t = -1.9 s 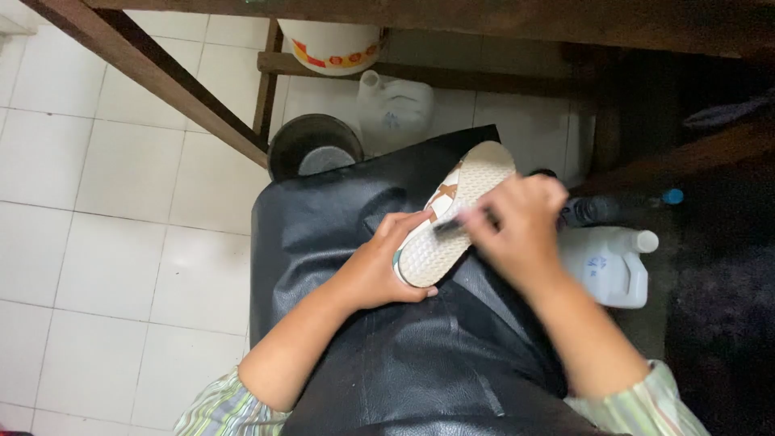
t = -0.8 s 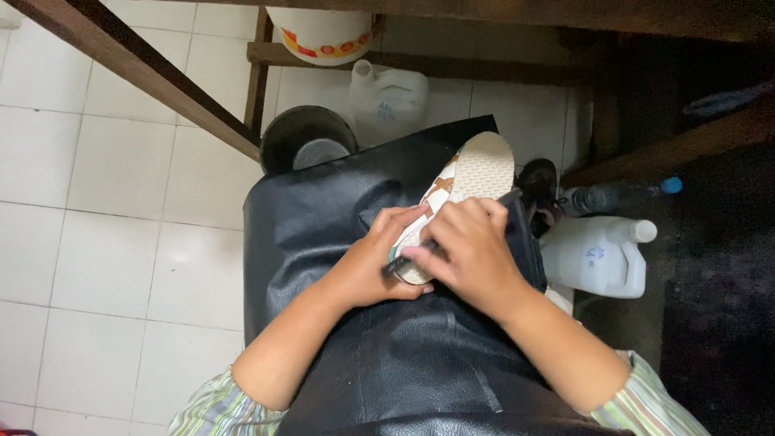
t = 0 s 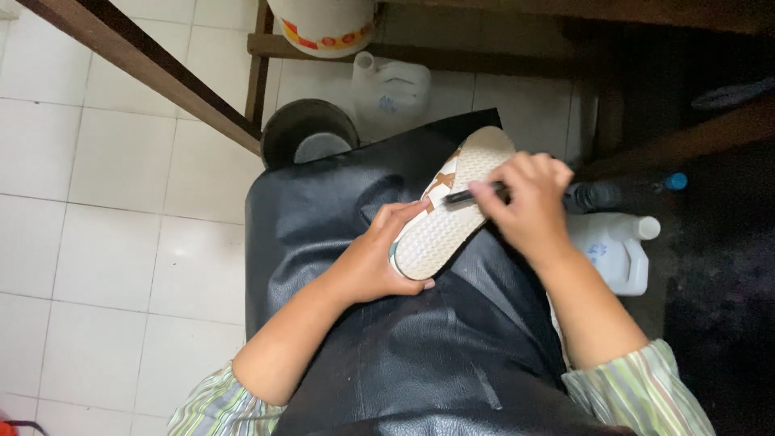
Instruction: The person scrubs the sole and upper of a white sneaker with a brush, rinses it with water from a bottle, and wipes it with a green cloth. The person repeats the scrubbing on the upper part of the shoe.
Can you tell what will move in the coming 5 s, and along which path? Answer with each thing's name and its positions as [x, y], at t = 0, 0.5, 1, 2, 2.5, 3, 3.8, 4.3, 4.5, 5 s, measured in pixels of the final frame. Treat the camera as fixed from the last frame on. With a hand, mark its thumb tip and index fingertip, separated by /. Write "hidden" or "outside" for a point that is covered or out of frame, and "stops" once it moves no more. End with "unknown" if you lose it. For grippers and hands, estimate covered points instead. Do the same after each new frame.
small black scrubbing brush: [494, 189] [445, 256] [507, 198] [506, 203] [447, 261] [491, 204] [479, 242] [515, 200] [459, 258] [510, 200]
right hand: [475, 188]/[491, 186] [420, 256]/[439, 253] [488, 197]/[503, 197] [487, 200]/[502, 202] [420, 261]/[440, 258] [472, 201]/[488, 204] [448, 242]/[468, 245] [491, 201]/[505, 206] [433, 261]/[453, 260] [483, 190]/[506, 202]

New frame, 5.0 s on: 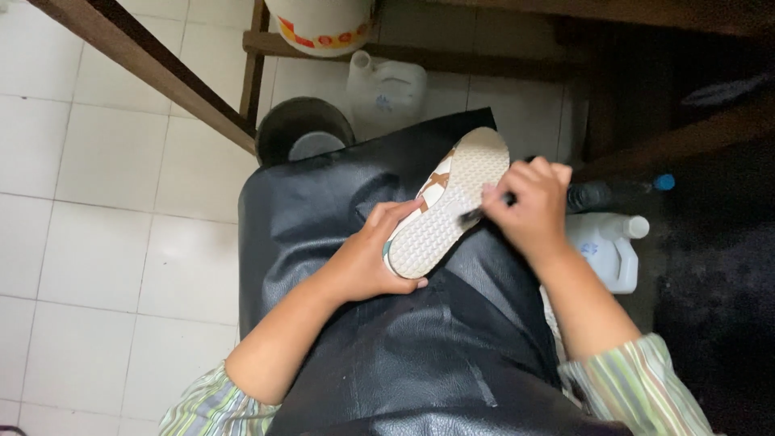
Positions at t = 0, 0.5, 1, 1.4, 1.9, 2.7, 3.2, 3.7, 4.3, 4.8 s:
small black scrubbing brush: [506, 199] [467, 241] [509, 196] [502, 212] [476, 231] [499, 202] [443, 260] [493, 210] [444, 259] [484, 206]
right hand: [480, 189]/[503, 201] [440, 227]/[462, 246] [494, 182]/[511, 200] [493, 195]/[503, 217] [458, 217]/[471, 234] [491, 184]/[502, 207] [424, 243]/[440, 263] [480, 195]/[488, 213] [423, 238]/[440, 261] [470, 183]/[485, 208]

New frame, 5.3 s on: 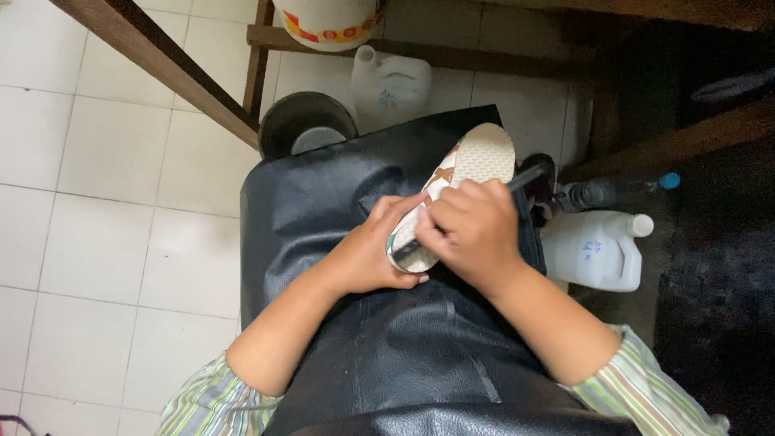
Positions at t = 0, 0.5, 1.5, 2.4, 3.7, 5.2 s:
small black scrubbing brush: [443, 226] [444, 247] [446, 238] [496, 182] [444, 259] [501, 211]
right hand: [424, 206]/[440, 229] [410, 237]/[433, 251] [433, 217]/[442, 239] [489, 161]/[494, 173] [420, 237]/[437, 257] [489, 191]/[494, 212]

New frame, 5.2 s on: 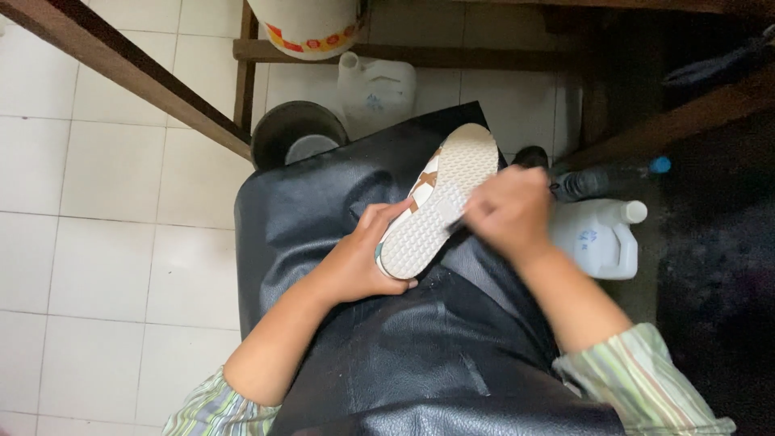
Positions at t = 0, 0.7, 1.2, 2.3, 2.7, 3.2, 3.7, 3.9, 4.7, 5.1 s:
small black scrubbing brush: [490, 210] [491, 202] [489, 199] [457, 223] [426, 244] [477, 188] [435, 241] [475, 187] [441, 233] [426, 253]
right hand: [477, 190]/[484, 210] [473, 186]/[483, 204] [478, 176]/[485, 196] [435, 201]/[444, 218] [400, 232]/[411, 245] [462, 170]/[471, 186] [411, 223]/[423, 240] [458, 169]/[471, 190] [419, 213]/[432, 235] [403, 240]/[420, 257]

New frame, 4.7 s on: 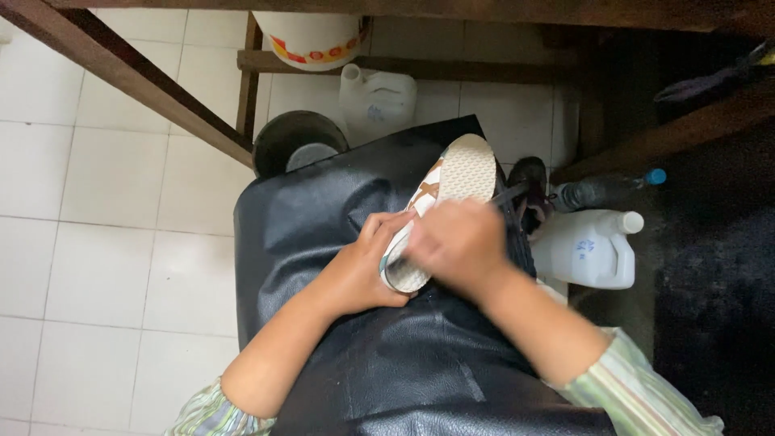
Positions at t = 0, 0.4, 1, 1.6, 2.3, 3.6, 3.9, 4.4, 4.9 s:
white sneaker with brown stripes: [440, 207] [440, 210] [436, 213] [436, 210] [553, 4] outside outside outside outside
small black scrubbing brush: [440, 240] [424, 260] [485, 196] [465, 214] outside outside outside outside outside
left hand: [407, 301]/[414, 222] [404, 304]/[411, 219] [411, 301]/[413, 218] [413, 298]/[410, 212] [292, 80]/outside outside outside outside outside
right hand: [417, 220]/[430, 242] [401, 247]/[418, 263] [474, 178]/[483, 197] [446, 197]/[460, 217] outside outside outside outside outside

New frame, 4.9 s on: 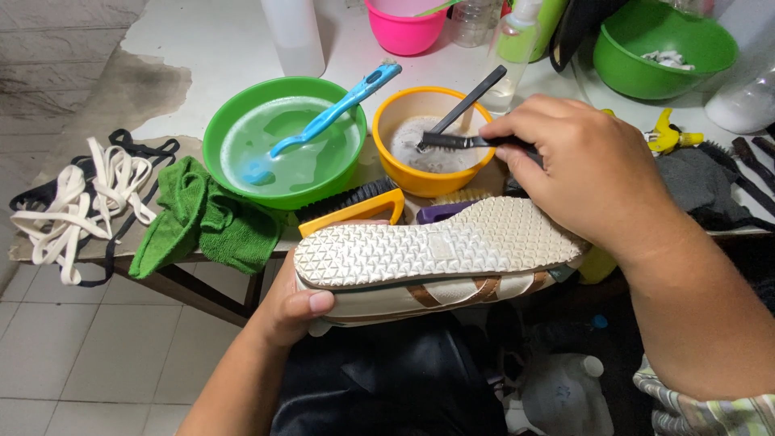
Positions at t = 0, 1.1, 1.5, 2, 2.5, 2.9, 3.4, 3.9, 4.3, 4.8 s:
white sneaker with brown stripes: [436, 257] [439, 281] [418, 349] [401, 383] [399, 384] [399, 382] [400, 386] stops
small black scrubbing brush: [499, 143] [568, 213] [490, 339] [446, 372] [485, 324] [473, 338] [474, 345] [451, 375] [468, 364] [479, 351]
left hand: [331, 300]/[369, 228] [327, 341]/[375, 258] [369, 428]/[376, 350] outside/[371, 380] outside/[375, 387] outside/[374, 386] outside/[374, 390] [339, 386]/[374, 375] [376, 401]/[388, 375] [378, 400]/[391, 373]
right hand: [507, 150]/[486, 137] [587, 223]/[559, 198] [490, 348]/[475, 337] [429, 359]/[443, 374] [474, 314]/[485, 327] [464, 323]/[470, 340] [462, 330]/[469, 346] [435, 357]/[454, 378] [461, 348]/[470, 366] [469, 338]/[477, 358]

